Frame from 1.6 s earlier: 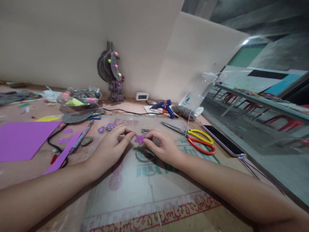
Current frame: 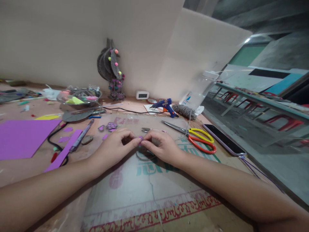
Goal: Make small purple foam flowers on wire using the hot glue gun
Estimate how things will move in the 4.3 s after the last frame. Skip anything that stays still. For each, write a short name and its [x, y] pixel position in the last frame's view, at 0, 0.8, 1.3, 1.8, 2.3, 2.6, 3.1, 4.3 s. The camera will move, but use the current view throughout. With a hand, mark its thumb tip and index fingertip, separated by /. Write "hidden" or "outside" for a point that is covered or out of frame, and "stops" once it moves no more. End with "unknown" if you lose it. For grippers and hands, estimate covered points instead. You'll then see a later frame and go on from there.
small purple foam flower: [141, 138] [141, 138] [140, 139] [140, 139] [140, 138] [139, 142] [141, 139] [145, 133]
left hand: [142, 139]/[138, 145] [142, 139]/[136, 148] [138, 139]/[137, 145] [138, 136]/[137, 141] [139, 140]/[138, 139] [138, 138]/[137, 144] [140, 138]/[138, 134] [134, 131]/[131, 137]
right hand: [142, 142]/[144, 145] [143, 141]/[145, 143] [143, 140]/[144, 142] [142, 141]/[144, 143] [143, 141]/[144, 144] [142, 143]/[143, 145] [143, 141]/[143, 144] [151, 131]/[152, 137]

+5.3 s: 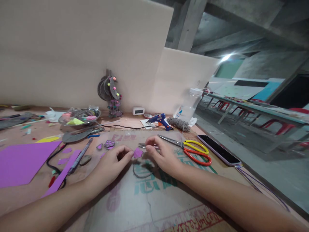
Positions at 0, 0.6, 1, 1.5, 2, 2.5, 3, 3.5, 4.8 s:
small purple foam flower: [138, 153] [136, 153] [135, 152] [133, 150] stops
blue hot glue gun: [158, 119] [158, 119] [165, 115] [165, 141] [157, 153] stops
left hand: [133, 152]/[134, 159] [131, 152]/[130, 159] [131, 152]/[129, 159] [128, 149]/[126, 156] stops
right hand: [146, 145]/[146, 146] [159, 126]/[161, 121] [161, 121]/[162, 121] [158, 147]/[160, 149] [152, 160]/[155, 159] [151, 160]/[152, 158] [150, 160]/[150, 155] [150, 160]/[150, 157] [150, 162]/[154, 161]

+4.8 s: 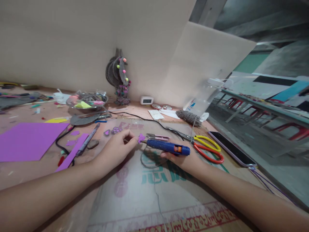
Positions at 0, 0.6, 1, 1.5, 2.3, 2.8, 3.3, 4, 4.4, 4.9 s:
blue hot glue gun: [167, 147] [167, 145] [167, 145] [167, 144] [167, 146] [167, 146] [170, 144] [172, 107] [168, 109] [169, 110]
right hand: [160, 154]/[163, 153] [160, 153]/[159, 145] [161, 151]/[159, 144] [161, 151]/[160, 144] [161, 153]/[160, 146] [161, 154]/[160, 147] [165, 150]/[166, 151] [170, 111]/[172, 112] [171, 113]/[175, 109] [155, 147]/[152, 148]

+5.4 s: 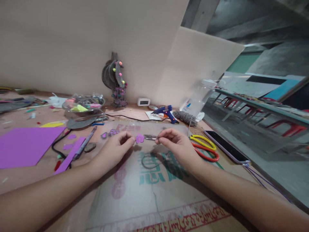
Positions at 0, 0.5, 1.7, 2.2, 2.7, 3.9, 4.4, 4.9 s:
small purple foam flower: [140, 139] [140, 139] [144, 147] [144, 146] [145, 144] [143, 148] [142, 143] [143, 144]
length of grey twine: [148, 166] [160, 143] [150, 155] [150, 158] [151, 159] hidden [145, 140] [146, 138]
left hand: [136, 137]/[134, 145] [136, 138]/[134, 145] [140, 146]/[140, 152] [141, 145]/[142, 148] [143, 149]/[142, 154] [140, 152]/[140, 155] [140, 146]/[137, 151] [140, 149]/[140, 153]
right hand: [159, 138]/[159, 137] [173, 129]/[168, 120] [149, 149]/[147, 147] [147, 148]/[147, 151] [147, 146]/[148, 149] [151, 148]/[144, 147] [151, 143]/[153, 145] [147, 146]/[145, 147]

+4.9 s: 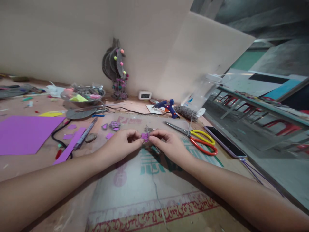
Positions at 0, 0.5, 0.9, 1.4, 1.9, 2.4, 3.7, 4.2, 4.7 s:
small purple foam flower: [145, 137] [146, 136] [145, 146] [148, 140] [148, 138] [147, 141] [147, 136] [145, 137] [146, 141]
length of grey twine: [148, 130] [148, 129] [144, 134] [151, 148] [149, 141] [148, 134] [152, 139] [150, 135] hidden
left hand: [142, 141]/[141, 145] [144, 140]/[144, 145] [139, 138]/[148, 128] [144, 138]/[139, 147] [146, 143]/[139, 151] [145, 139]/[144, 142] [145, 137]/[144, 140] [143, 137]/[140, 142] [144, 142]/[142, 146]
right hand: [149, 138]/[147, 139] [151, 137]/[150, 140] [150, 142]/[151, 147] [153, 138]/[153, 143] [153, 138]/[152, 142] [152, 140]/[151, 144] [148, 146]/[146, 126] [151, 142]/[147, 129] [151, 142]/[148, 132]

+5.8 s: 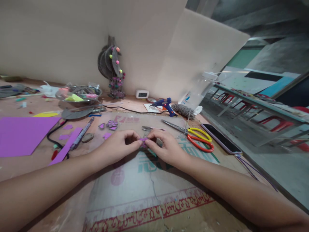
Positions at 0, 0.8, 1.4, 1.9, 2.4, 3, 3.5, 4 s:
small purple foam flower: [143, 141] [143, 140] [143, 140] [144, 138] [143, 143] [141, 135] [138, 135] [138, 134]
length of grey twine: hidden hidden hidden hidden [145, 135] [152, 135] [154, 115] [163, 130]
pink thread snips: [153, 129] [153, 129] [153, 129] [153, 129] [153, 129] [152, 128] [176, 108] hidden
left hand: [141, 142]/[140, 146] [141, 141]/[140, 145] [141, 140]/[140, 145] [143, 141]/[143, 145] [142, 138]/[140, 145] [140, 133]/[136, 140] [138, 131]/[133, 139] [137, 131]/[132, 137]
right hand: [147, 140]/[148, 145] [148, 143]/[147, 137] [147, 141]/[148, 144] [147, 139]/[149, 143] [147, 140]/[146, 139] [156, 129]/[153, 128] [174, 111]/[172, 108] unknown

